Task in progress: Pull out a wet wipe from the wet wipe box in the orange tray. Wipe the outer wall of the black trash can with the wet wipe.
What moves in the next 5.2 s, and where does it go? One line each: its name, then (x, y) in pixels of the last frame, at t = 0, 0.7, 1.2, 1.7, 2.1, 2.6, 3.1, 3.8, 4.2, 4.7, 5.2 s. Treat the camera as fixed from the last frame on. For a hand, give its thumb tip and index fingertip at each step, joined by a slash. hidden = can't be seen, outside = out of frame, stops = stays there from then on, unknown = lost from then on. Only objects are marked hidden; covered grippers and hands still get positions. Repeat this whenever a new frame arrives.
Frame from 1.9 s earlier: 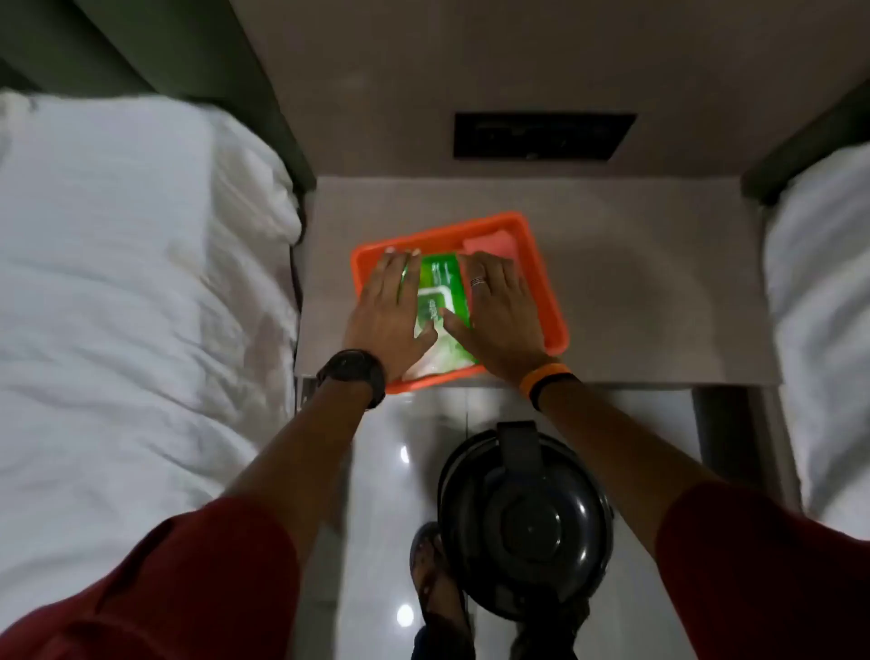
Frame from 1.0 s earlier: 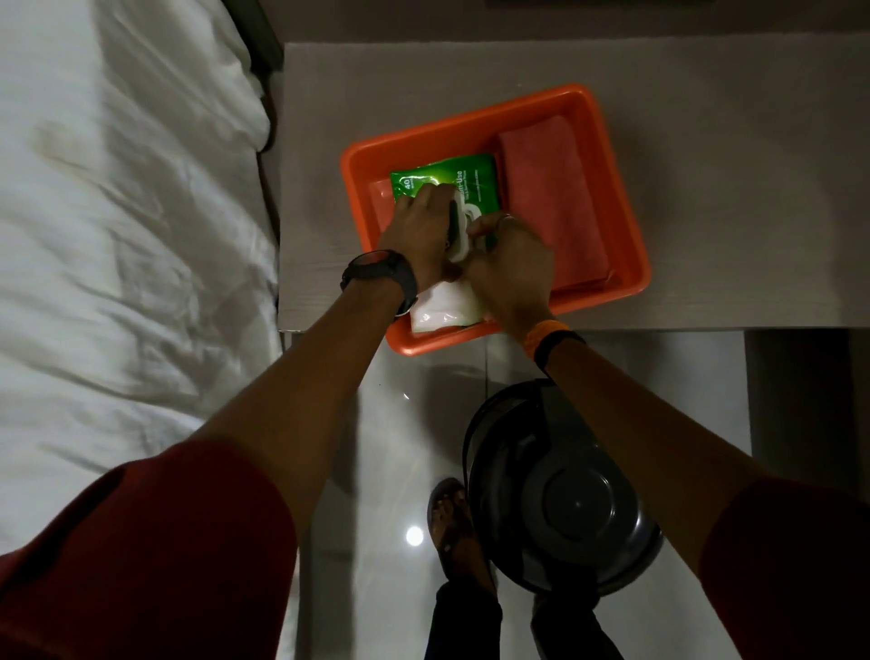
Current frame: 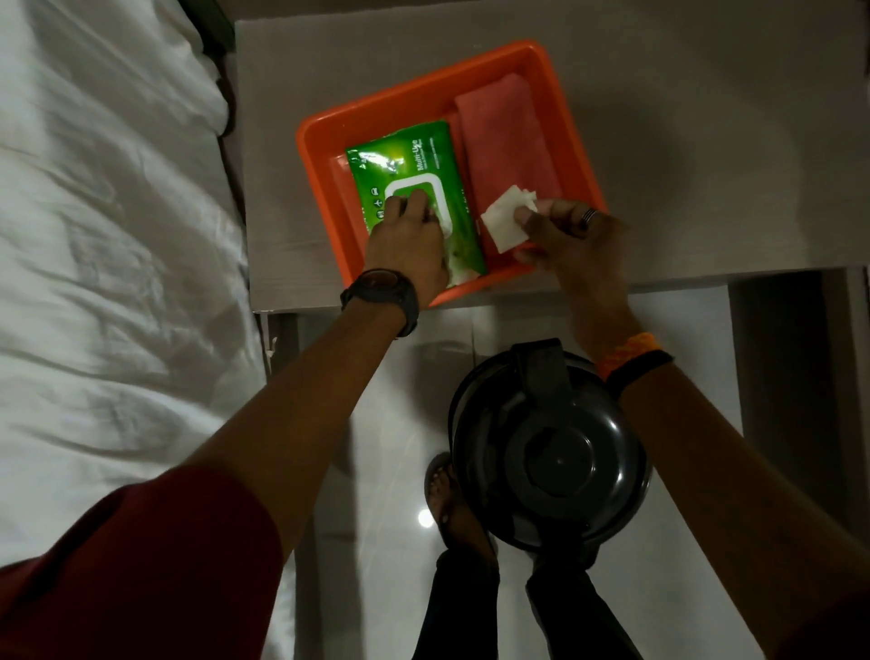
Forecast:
green wet wipe pack: (419, 211) (399, 212) stops
white wet wipe: (507, 218) (690, 392) (685, 458) (712, 435) (699, 444) (595, 443) (599, 380) (564, 422) (572, 410) (608, 463) (582, 451)
black pedal trash can: (549, 452) (549, 452) (549, 452) (549, 452) (528, 452) (572, 438) (563, 446) (566, 444) (583, 455) (581, 454) (550, 487)
left hand: (433, 255)/(423, 230) (665, 395)/(661, 374) (675, 431)/(684, 401) (660, 443)/(665, 407) (639, 519)/(630, 481) (582, 519)/(577, 497) (564, 527)/(568, 513) (558, 524)/(556, 509) (568, 522)/(571, 509) (590, 516)/(586, 496) (581, 492)/(579, 471)
right hand: (526, 214)/(525, 220) (699, 414)/(703, 387) (680, 441)/(679, 416) (722, 436)/(729, 429) (706, 459)/(714, 444) (601, 468)/(593, 425) (605, 393)/(591, 367) (582, 452)/(559, 419) (586, 443)/(563, 421) (607, 507)/(586, 464) (602, 464)/(585, 429)

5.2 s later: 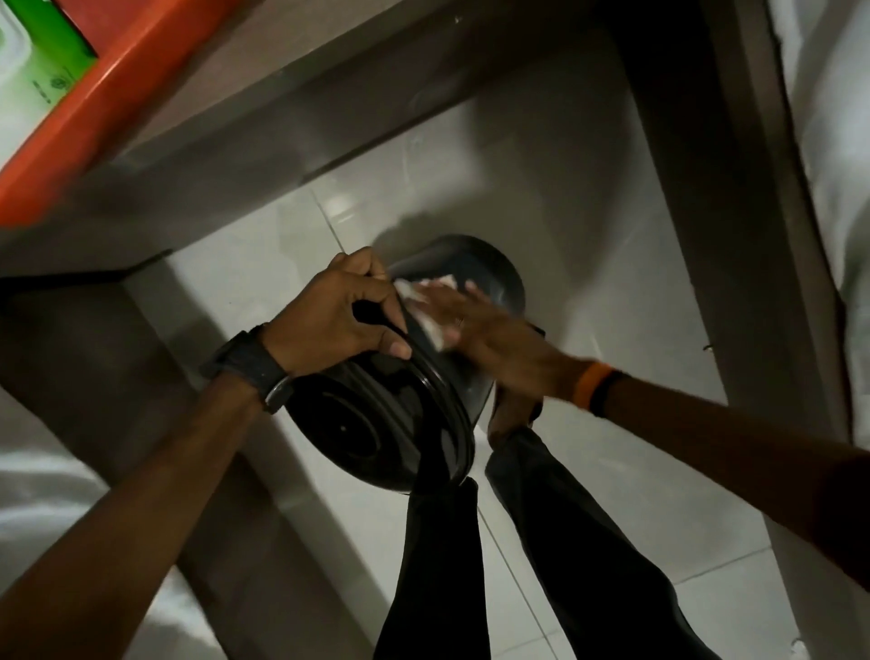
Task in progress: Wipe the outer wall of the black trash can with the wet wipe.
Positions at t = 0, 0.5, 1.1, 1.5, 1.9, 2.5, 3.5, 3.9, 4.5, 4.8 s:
white wet wipe: (427, 305) (442, 271) (411, 332) (387, 317) (466, 275) (398, 254) (493, 249) (501, 238) (477, 230) (482, 236)
black pedal trash can: (411, 361) (391, 372) (384, 366) (376, 360) (387, 352) (388, 323) (405, 286) (401, 270) (409, 280) (396, 277)
left hand: (407, 356)/(401, 331) (382, 356)/(378, 339) (336, 320)/(337, 308) (307, 276)/(312, 269) (325, 244)/(333, 251) (286, 188)/(290, 206) (420, 178)/(409, 179) (489, 163)/(451, 222) (433, 158)/(400, 231) (407, 158)/(376, 229)
right hand: (452, 312)/(426, 277) (459, 278)/(443, 252) (420, 369)/(401, 322) (395, 357)/(379, 307) (474, 279)/(472, 254) (418, 308)/(390, 266) (502, 297)/(495, 249) (511, 241)/(511, 223) (485, 255)/(488, 221) (495, 267)/(502, 233)

